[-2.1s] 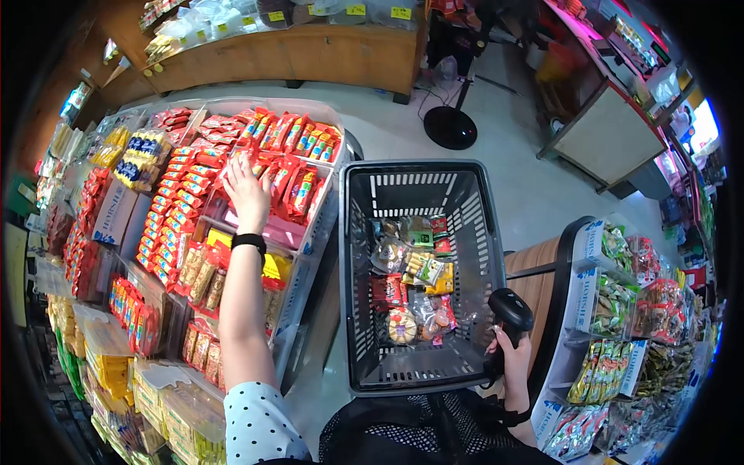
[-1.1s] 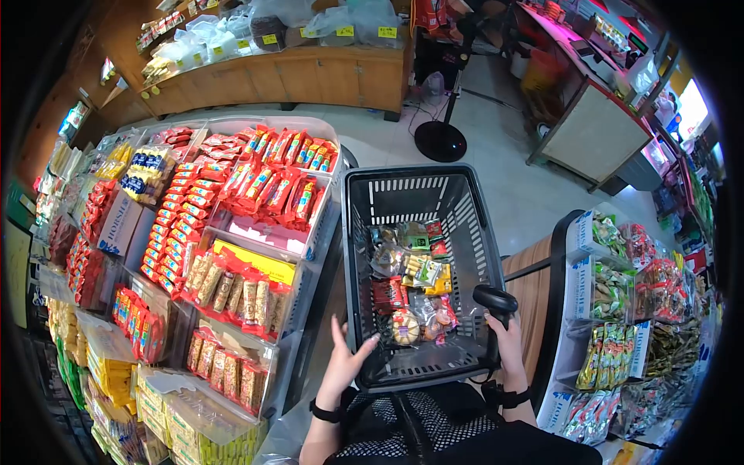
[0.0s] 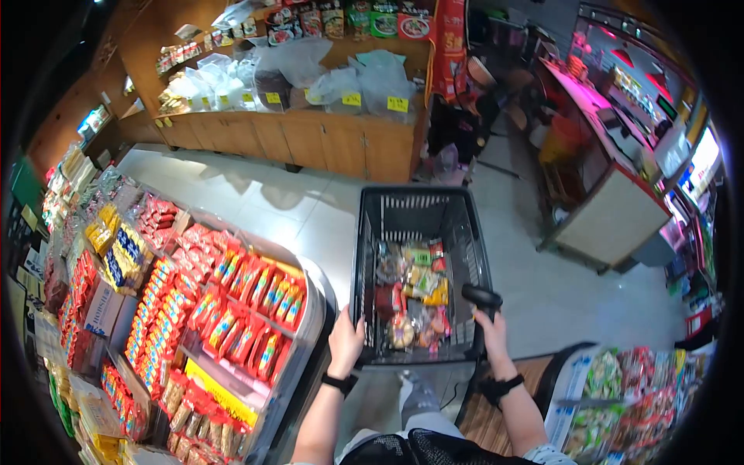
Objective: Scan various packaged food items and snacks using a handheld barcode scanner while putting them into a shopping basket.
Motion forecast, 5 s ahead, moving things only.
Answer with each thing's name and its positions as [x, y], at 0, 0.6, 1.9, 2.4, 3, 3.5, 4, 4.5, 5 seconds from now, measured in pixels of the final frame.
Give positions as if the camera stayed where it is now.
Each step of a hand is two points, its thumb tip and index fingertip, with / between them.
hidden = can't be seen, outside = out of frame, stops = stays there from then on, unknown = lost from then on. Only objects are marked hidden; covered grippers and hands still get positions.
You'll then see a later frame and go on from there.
black plastic shopping basket: [418, 277] [412, 260] [365, 191] [368, 200] [313, 186] [252, 168] [242, 162] [238, 168] [203, 159]
black handheld barcode scanner: [481, 298] [473, 283] [418, 169] [423, 172] [357, 151] [283, 134] [271, 127] [266, 132] [221, 124]
left hand: [361, 318]/[346, 304] [355, 301]/[331, 282] [359, 222]/[341, 220] [368, 240]/[349, 244] [305, 224]/[286, 210] [240, 182]/[224, 183] [234, 176]/[219, 180] [229, 184]/[214, 187] [192, 171]/[181, 172]
right hand: [475, 315]/[476, 310] [468, 297]/[476, 287] [422, 175]/[422, 171] [427, 181]/[424, 176] [361, 157]/[357, 152] [286, 136]/[285, 135] [275, 128]/[275, 124] [270, 135]/[268, 130] [222, 126]/[223, 126]

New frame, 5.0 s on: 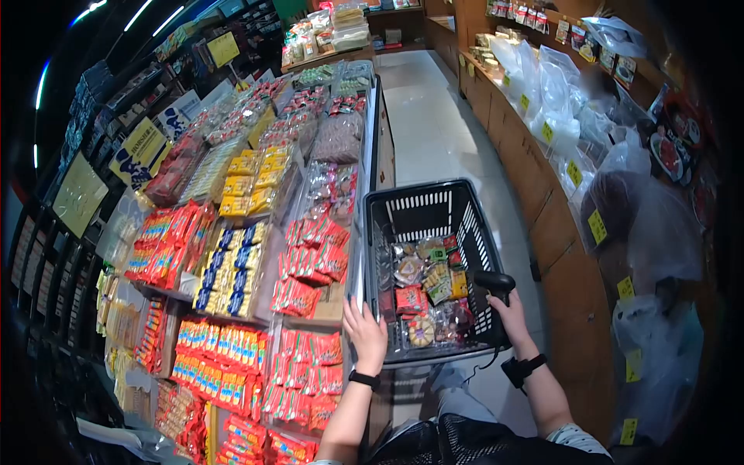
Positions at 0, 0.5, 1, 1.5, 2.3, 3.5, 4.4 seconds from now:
black handheld barcode scanner: [495, 282] [488, 278] [481, 295] [488, 287] [487, 284] [382, 291] [504, 265]
clear packet of biscuit rolls: [437, 284] [437, 284] [437, 284] [437, 284] [445, 281] [351, 270] [274, 286]
left hand: [381, 317]/[364, 301] [381, 311]/[366, 298] [373, 317]/[359, 304] [448, 293]/[434, 284] [448, 275]/[437, 272] [360, 287]/[335, 261] [259, 275]/[254, 273]
right hand: [491, 296]/[495, 285] [486, 291]/[493, 276] [478, 305]/[488, 298] [484, 298]/[493, 293] [486, 295]/[494, 287] [383, 315]/[384, 302] [501, 274]/[495, 275]

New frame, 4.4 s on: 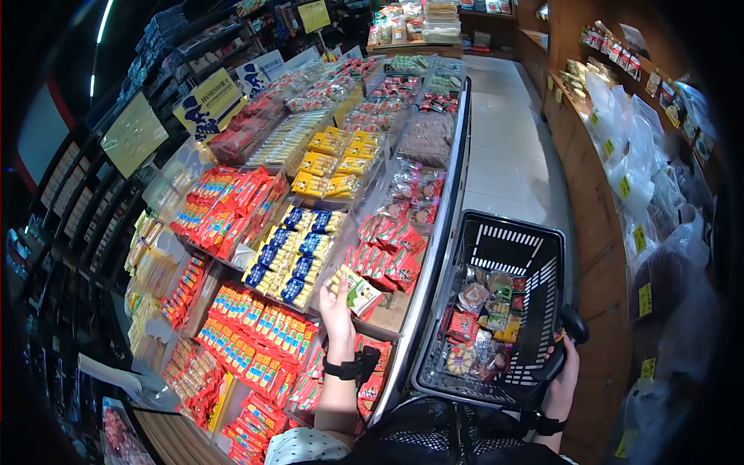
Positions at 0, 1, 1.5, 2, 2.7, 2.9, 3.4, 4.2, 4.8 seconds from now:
black plastic shopping basket: [494, 312] [495, 310] [504, 271] [505, 256] stops
black handheld barcode scanner: [572, 325] [564, 321] [562, 266] [571, 248] [565, 246] [566, 241] [571, 243] [569, 244] [560, 230]
clear packet of biscuit rolls: [355, 291] [435, 334] [456, 280] [363, 172] [278, 139] hidden hidden hidden hidden
clear packet of biscuit rolls: [498, 322] [498, 322] [498, 322] [498, 322] [498, 322] [498, 322] [498, 322] [521, 241] [513, 212]
left hand: [342, 277]/[334, 270] [440, 336]/[438, 325] [458, 287]/[453, 278] [356, 171]/[352, 167] [284, 138]/[266, 133] [337, 118]/[326, 108] [518, 262]/[511, 257] [522, 235]/[522, 239] [527, 220]/[517, 197]
right hand: [567, 333]/[561, 332] [553, 331]/[557, 324] [553, 276]/[559, 270] [563, 255]/[569, 251] [556, 252]/[563, 248] [558, 250]/[564, 247] [564, 250]/[569, 249] [563, 253]/[570, 248] [553, 244]/[551, 238]

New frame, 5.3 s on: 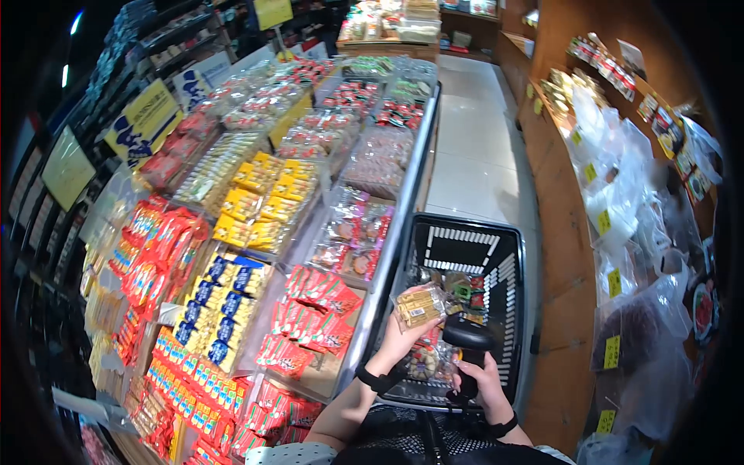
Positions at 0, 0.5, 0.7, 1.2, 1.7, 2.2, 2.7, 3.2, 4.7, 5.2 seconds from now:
black handheld barcode scanner: [467, 335] [472, 332] [479, 327] [485, 327] [503, 322] [521, 323] [526, 334] [524, 336] [526, 341] [521, 342]
clear packet of biscuit rolls: [420, 306] [249, 219] [187, 180] [201, 159] hidden hidden hidden hidden hidden hidden
left hand: [439, 319]/[426, 287] [269, 228]/[249, 203] [202, 176]/[181, 179] [212, 153]/[186, 160] [238, 151]/[213, 151] [483, 279]/[495, 256] [575, 363]/[595, 346] [568, 396]/[595, 392] [435, 366]/[421, 347] [449, 331]/[439, 301]
right hand: [460, 361]/[461, 349] [462, 352]/[463, 343] [470, 347]/[469, 338] [477, 337]/[473, 335] [493, 331]/[492, 327] [509, 337]/[509, 329] [518, 345]/[515, 338] [516, 349]/[511, 342] [512, 355]/[513, 346] [507, 355]/[507, 349]

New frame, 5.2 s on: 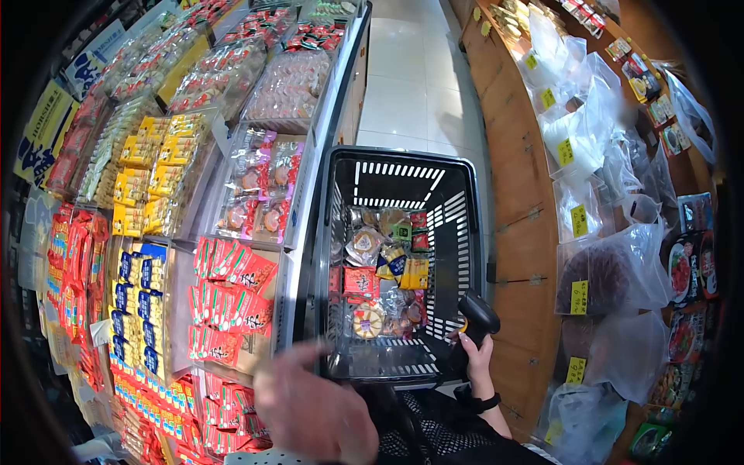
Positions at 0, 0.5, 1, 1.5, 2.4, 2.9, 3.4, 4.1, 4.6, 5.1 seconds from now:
black handheld barcode scanner: [478, 314] [478, 313] [477, 317] [473, 323] [359, 410] [329, 418] [327, 404] [412, 345] [479, 314] [479, 305]
red square snack packet: [360, 282] [360, 282] [365, 275] [376, 278] [274, 374] [295, 378] [223, 370] [225, 360] [227, 353] [227, 353]
red square snack packet: hidden hidden hidden hidden [354, 306] [354, 306] [354, 306] [354, 306] [361, 289] [368, 274]
left hand: [334, 426]/[299, 392] [567, 360]/[591, 297] [380, 283]/[351, 261] [392, 287]/[374, 280] [282, 434]/[235, 378] [285, 428]/[258, 388] [228, 385]/[196, 386] [212, 348]/[179, 343] [385, 277]/[358, 258] [380, 288]/[346, 257]
right hand: [461, 332]/[461, 321] [460, 334]/[462, 319] [463, 338]/[466, 318] [459, 346]/[462, 329] [358, 435]/[352, 408] [336, 441]/[322, 419] [334, 429]/[325, 409] [403, 369]/[407, 353] [469, 332]/[472, 323] [470, 323]/[472, 316]

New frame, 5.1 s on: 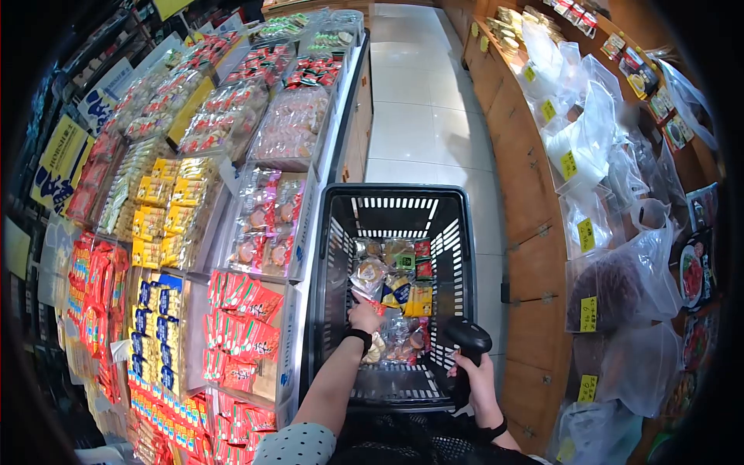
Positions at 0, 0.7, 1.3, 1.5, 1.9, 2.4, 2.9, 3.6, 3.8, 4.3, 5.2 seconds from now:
black handheld barcode scanner: [467, 336] [401, 407] [312, 425] [317, 401] [360, 376] [472, 357] [484, 343] [487, 331] [486, 331] [488, 336] [469, 354]
red square snack packet: [371, 306] [308, 404] [253, 419] [228, 404] [242, 378] [256, 378] stops
yellow snack packet: [417, 301] [417, 301] [417, 301] [417, 301] [417, 301] [417, 301] [417, 301] [417, 301] [417, 301] [420, 306] [422, 337]
left hand: [383, 318]/[350, 290] [322, 424]/[302, 380] [252, 433]/[229, 406] [222, 415]/[209, 396] [243, 394]/[238, 381] [264, 398]/[246, 372] [395, 383]/[395, 357] [430, 305]/[411, 296] [433, 304]/[420, 291] [419, 300]/[421, 300] [409, 337]/[427, 324]
right hand: [457, 353]/[461, 347] [386, 431]/[390, 400] [317, 446]/[313, 432] [316, 424]/[316, 408] [353, 400]/[358, 386] [452, 372]/[458, 362] [469, 360]/[472, 348] [474, 346]/[477, 339] [474, 348]/[477, 338] [474, 354]/[479, 342] [458, 381]/[463, 359]

